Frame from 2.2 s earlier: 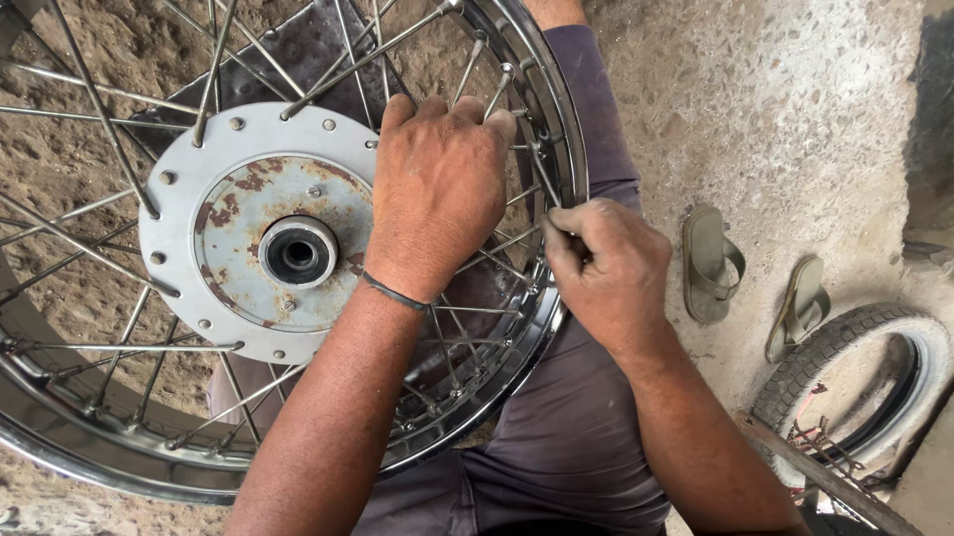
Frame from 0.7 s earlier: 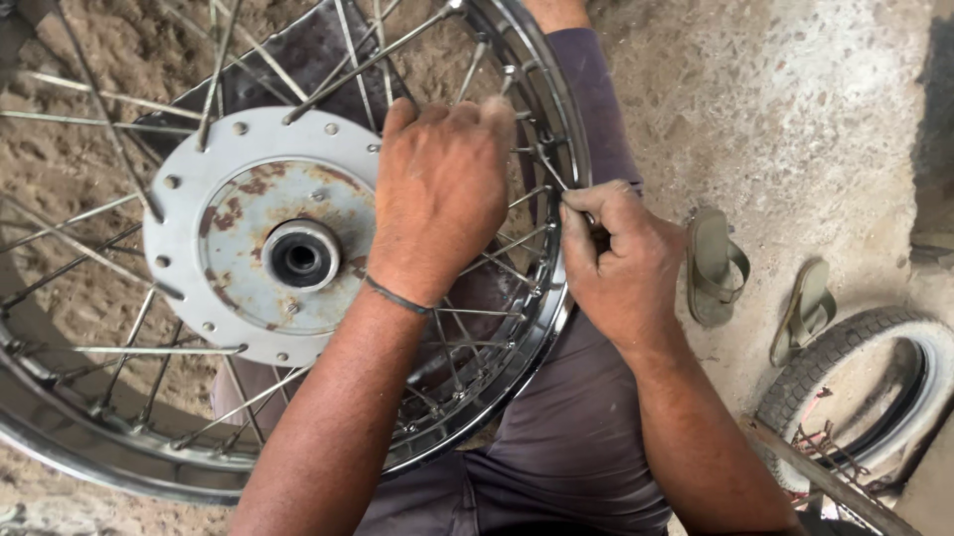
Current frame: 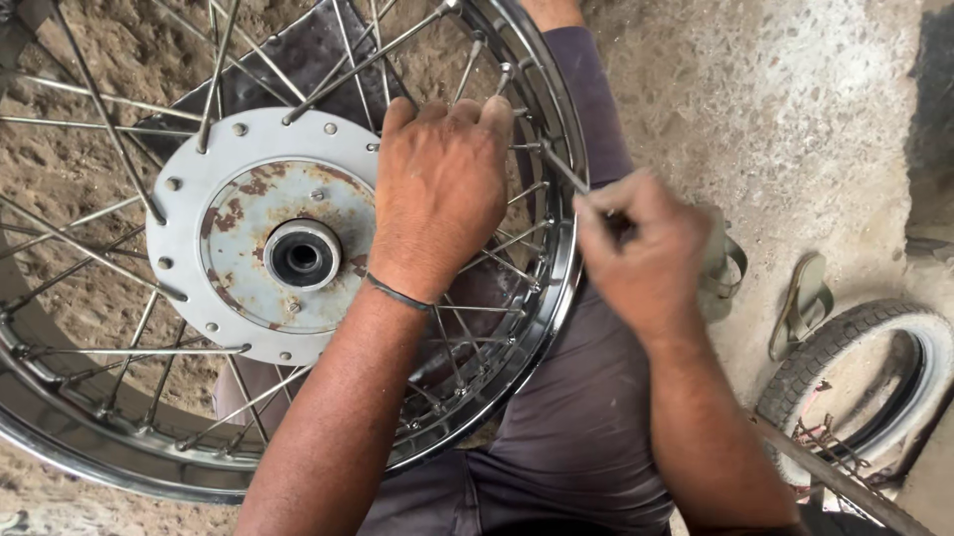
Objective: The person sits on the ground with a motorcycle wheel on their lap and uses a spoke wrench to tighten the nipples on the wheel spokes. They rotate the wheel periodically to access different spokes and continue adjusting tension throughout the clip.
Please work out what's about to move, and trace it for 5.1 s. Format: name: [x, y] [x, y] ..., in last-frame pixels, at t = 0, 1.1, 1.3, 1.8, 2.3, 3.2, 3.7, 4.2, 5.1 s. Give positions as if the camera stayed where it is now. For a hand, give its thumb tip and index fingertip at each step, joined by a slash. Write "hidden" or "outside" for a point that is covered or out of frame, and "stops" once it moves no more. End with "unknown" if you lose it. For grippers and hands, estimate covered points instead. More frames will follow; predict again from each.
small steel spoke wrench: [578, 186] [538, 28] [555, 109] [582, 166] [545, 193] [574, 123] [553, 161] [539, 155] [563, 137]
left hand: [482, 138]/[487, 137] [482, 135]/[488, 140] [480, 146]/[481, 150] [479, 145]/[479, 147] [480, 149]/[476, 149] [486, 158]/[486, 162] [484, 158]/[485, 135] stops
right hand: [586, 187]/[602, 201] outside [529, 91]/[553, 91] [575, 135]/[596, 146] [530, 185]/[550, 195] [570, 85]/[586, 95] [555, 140]/[577, 150] [533, 155]/[550, 164] [568, 132]/[597, 133]

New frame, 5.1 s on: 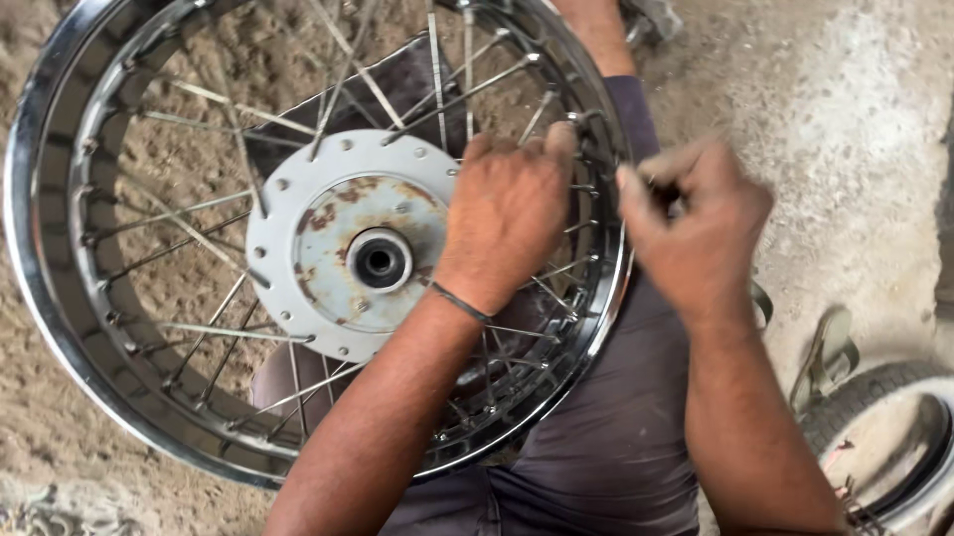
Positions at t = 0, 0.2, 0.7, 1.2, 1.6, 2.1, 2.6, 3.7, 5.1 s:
small steel spoke wrench: [623, 171] [613, 189] [612, 93] [626, 184] [602, 205] [630, 123] [600, 201] [615, 196] [604, 122]
left hand: [543, 180]/[551, 158] [549, 180]/[556, 161] [547, 178]/[556, 157] [544, 177]/[554, 159] [549, 177]/[558, 158] [546, 174]/[556, 154] [549, 177]/[560, 152] [549, 172]/[556, 159] [555, 192]/[560, 181]
right hand: [628, 167]/[658, 171] [614, 198]/[640, 207] [580, 89]/[597, 87] [626, 199]/[646, 202] [601, 229]/[615, 226] [639, 117]/[653, 111] [597, 231]/[612, 226] [616, 179]/[626, 176] [587, 129]/[599, 118]

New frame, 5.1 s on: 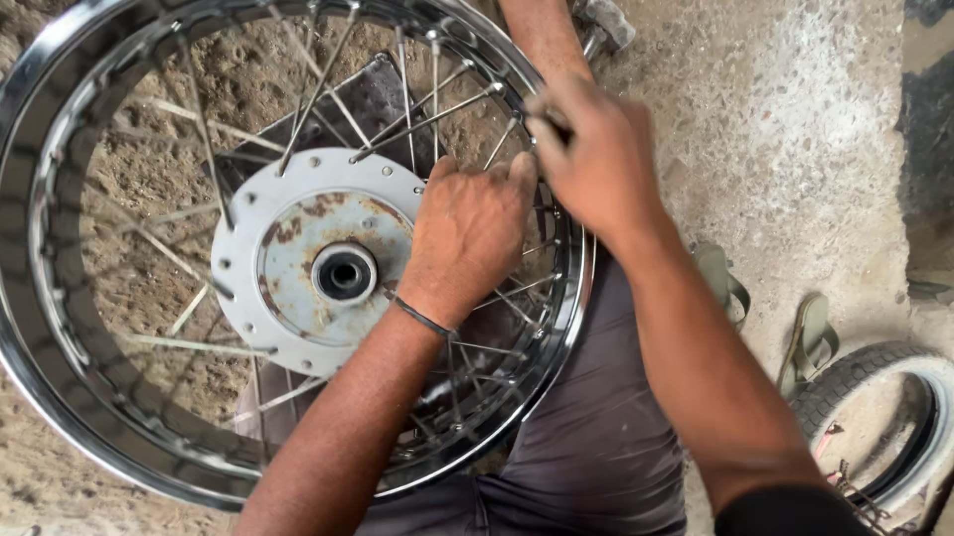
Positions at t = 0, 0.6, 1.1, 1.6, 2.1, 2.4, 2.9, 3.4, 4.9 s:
chrome spoked motorcycle wheel: [319, 259] [307, 230] [316, 221] outside outside [262, 321] [313, 252] [317, 256] [318, 237]
small steel spoke wrench: [549, 122] [596, 249] [594, 241] [559, 293] [526, 342] [508, 370] [566, 299] [574, 219] [590, 252]
left hand: [511, 192]/[515, 181] [504, 239]/[499, 226] [495, 317]/[488, 301] [143, 506]/[129, 497] outside [204, 316]/[163, 293] [354, 209]/[301, 157] [367, 216]/[311, 157] [367, 202]/[322, 146]
right hand: [534, 130]/[543, 119] [616, 251]/[626, 245] [607, 241]/[615, 240] outside outside [522, 384]/[521, 372] [564, 300]/[574, 300] [565, 228]/[575, 215] [584, 251]/[596, 252]

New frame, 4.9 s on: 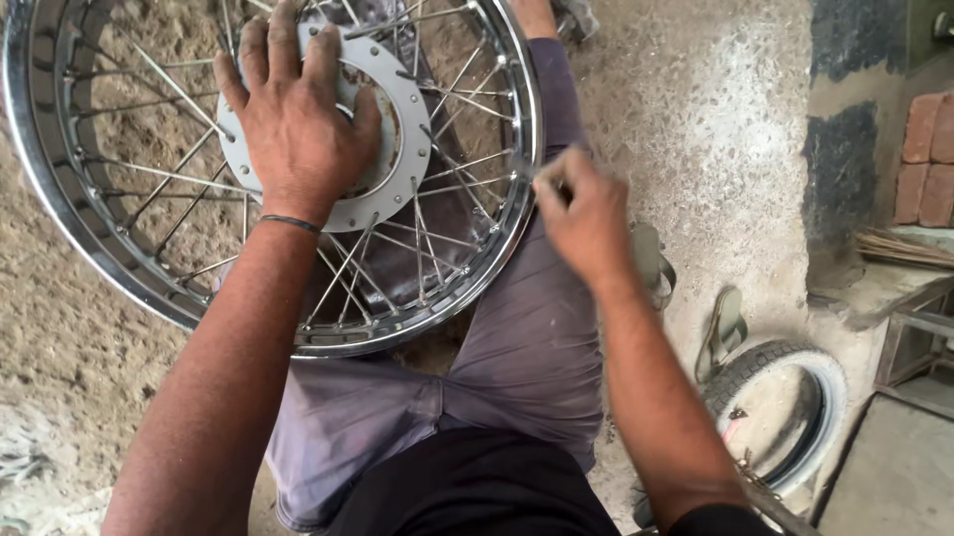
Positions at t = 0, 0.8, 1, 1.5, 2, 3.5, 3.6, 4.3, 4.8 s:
small steel spoke wrench: [543, 180] [532, 95] [553, 169] hidden hidden [521, 173] [524, 168] [543, 135] [532, 184]
left hand: [357, 96]/[327, 34] [353, 100]/[332, 38] [346, 99]/[323, 42] [352, 101]/[336, 24] [350, 100]/[340, 33] [354, 101]/[347, 29] [357, 103]/[350, 29] [356, 102]/[355, 43] [352, 105]/[356, 52]
right hand: [537, 180]/[548, 180] [522, 98]/[538, 92] [547, 160]/[557, 162] [528, 124]/[539, 130] [506, 116]/[523, 113] [512, 172]/[520, 171] [509, 161]/[518, 165] [533, 122]/[541, 125] [524, 179]/[527, 175]

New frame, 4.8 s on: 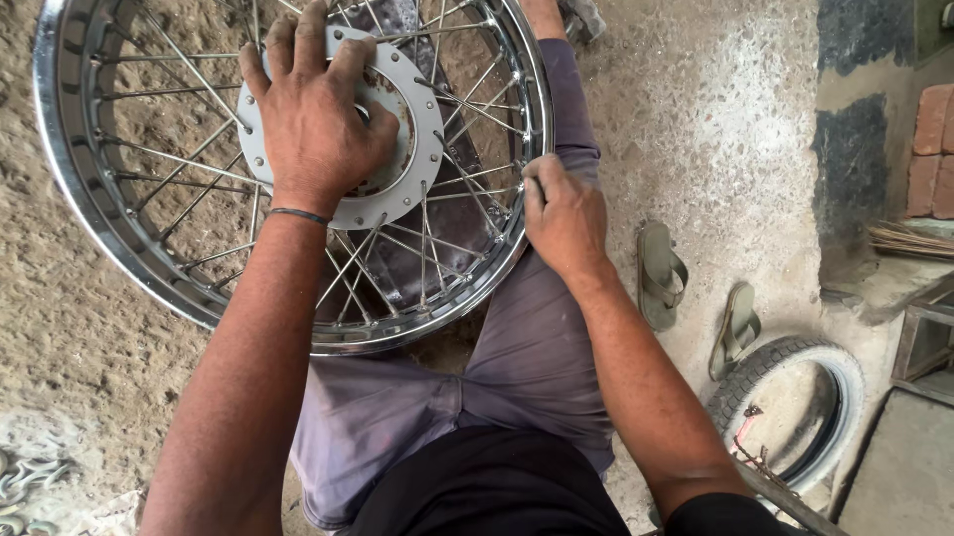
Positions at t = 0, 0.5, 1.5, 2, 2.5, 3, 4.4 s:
chrome spoked motorcycle wheel: [325, 122] [321, 128] [328, 126] [333, 132] [342, 124] [340, 135] [324, 122]
small steel spoke wrench: [535, 183] [532, 114] [506, 218] [571, 131] [608, 113] [594, 120] [545, 167]
left hand: [360, 110]/[365, 59] [367, 113]/[372, 53] [366, 113]/[376, 62] [388, 101]/[384, 69] [505, 152]/[512, 130] [511, 155]/[509, 137] [373, 94]/[313, 33]
right hand: [528, 179]/[530, 175] [527, 110]/[535, 106] [491, 236]/[500, 203] [590, 126]/[585, 123] [633, 114]/[624, 114] [621, 119]/[610, 118] [539, 166]/[544, 158]

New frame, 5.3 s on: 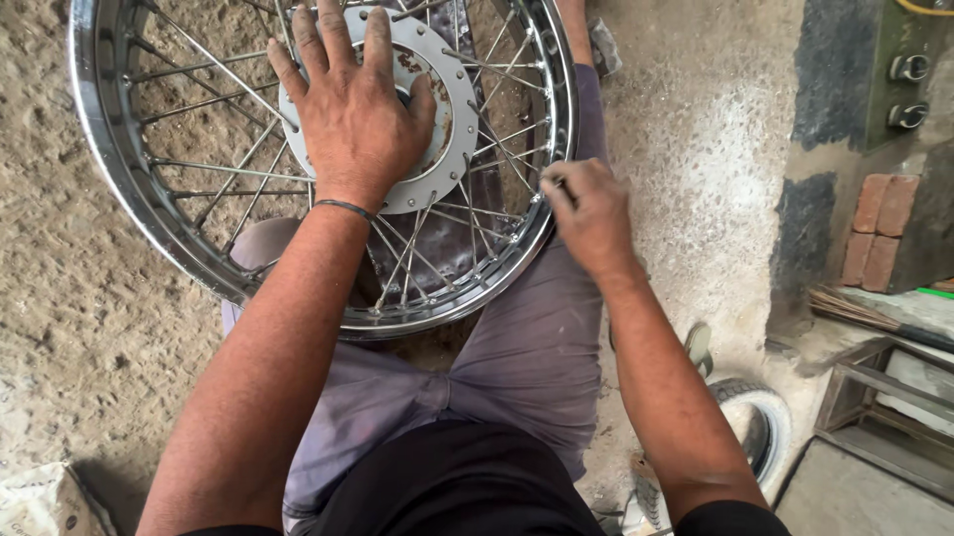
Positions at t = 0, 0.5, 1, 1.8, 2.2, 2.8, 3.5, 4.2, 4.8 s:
small steel spoke wrench: [560, 185] [529, 221] [575, 134] [520, 222] [569, 144] [582, 178] hidden hidden hidden
left hand: [418, 77]/[371, 7] [419, 79]/[373, 11] [417, 77]/[371, 7] [416, 77]/[372, 8] [419, 76]/[372, 4] [415, 85]/[372, 9] [417, 94]/[397, 18] stops
right hand: [543, 181]/[547, 174] [518, 227]/[525, 202] [585, 114]/[575, 123] [514, 217]/[525, 207] [586, 118]/[573, 126] [573, 177]/[572, 175] [557, 134]/[558, 130] [514, 52]/[544, 51] [536, 129]/[553, 106]

